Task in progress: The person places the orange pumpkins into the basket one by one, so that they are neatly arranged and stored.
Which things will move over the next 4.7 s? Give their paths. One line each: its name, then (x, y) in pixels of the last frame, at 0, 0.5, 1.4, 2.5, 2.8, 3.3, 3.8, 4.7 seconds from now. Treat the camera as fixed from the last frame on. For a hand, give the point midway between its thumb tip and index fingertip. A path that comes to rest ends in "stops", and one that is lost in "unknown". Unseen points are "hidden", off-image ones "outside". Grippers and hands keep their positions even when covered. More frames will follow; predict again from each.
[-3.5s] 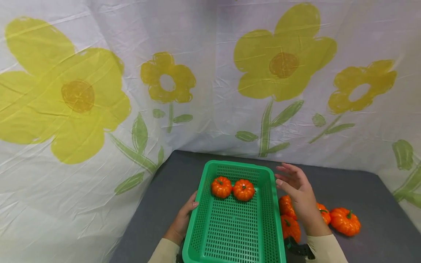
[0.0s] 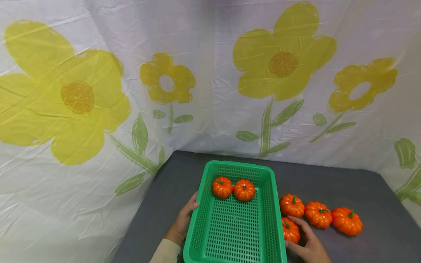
small orange pumpkin: (288, 233) (291, 232) (295, 228) (297, 215) (292, 212) (277, 210) (269, 208) (260, 198)
right hand: (282, 226) (285, 225) (291, 221) (295, 209) (289, 208) (274, 206) (266, 202) (258, 192)

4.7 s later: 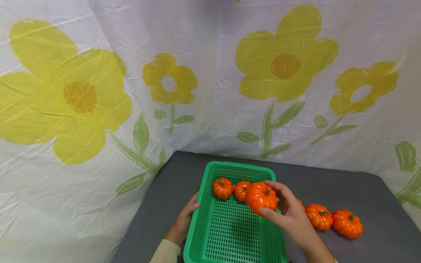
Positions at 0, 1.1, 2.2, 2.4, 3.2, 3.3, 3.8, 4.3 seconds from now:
small orange pumpkin: (261, 199) (237, 190) (219, 188) (217, 190) (216, 197) (216, 198) (215, 202) (216, 207)
right hand: (259, 194) (234, 185) (215, 182) (214, 184) (211, 191) (211, 192) (210, 198) (210, 204)

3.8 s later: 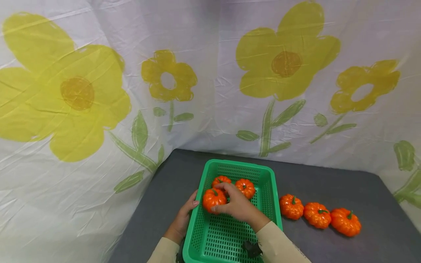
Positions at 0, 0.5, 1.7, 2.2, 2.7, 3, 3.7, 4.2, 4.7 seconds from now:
right hand: (209, 196) (209, 202) (216, 205) (214, 199) (214, 190) (213, 188) (217, 181) (234, 170) (253, 174)

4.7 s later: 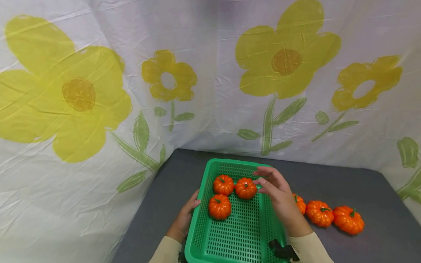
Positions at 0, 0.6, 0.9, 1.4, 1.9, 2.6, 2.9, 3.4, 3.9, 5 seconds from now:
right hand: (255, 173) (274, 173) (287, 175) (309, 180) (325, 186) (347, 189) (359, 193) (364, 203) (352, 206) (344, 208)

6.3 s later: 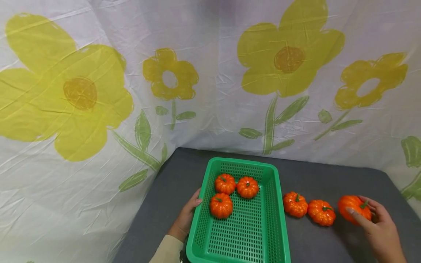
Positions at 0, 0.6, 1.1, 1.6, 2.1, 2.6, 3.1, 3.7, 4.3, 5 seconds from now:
small orange pumpkin: (355, 210) (345, 203) (336, 199) (326, 197) (315, 197) (305, 197) (297, 196) (287, 195) (274, 196) (268, 194)
right hand: (348, 198) (338, 196) (329, 193) (319, 192) (308, 191) (298, 195) (291, 195) (282, 197) (269, 199) (264, 197)

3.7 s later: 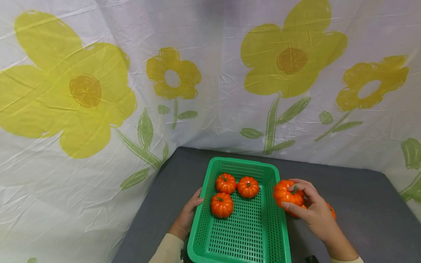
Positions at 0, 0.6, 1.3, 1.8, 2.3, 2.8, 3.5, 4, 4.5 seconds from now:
small orange pumpkin: (288, 195) (276, 195) (270, 194) (265, 191) (256, 192) (250, 191) (245, 200) (245, 204) (245, 211)
right hand: (283, 197) (270, 199) (265, 197) (260, 195) (254, 195) (245, 194) (238, 200) (239, 204) (240, 207)

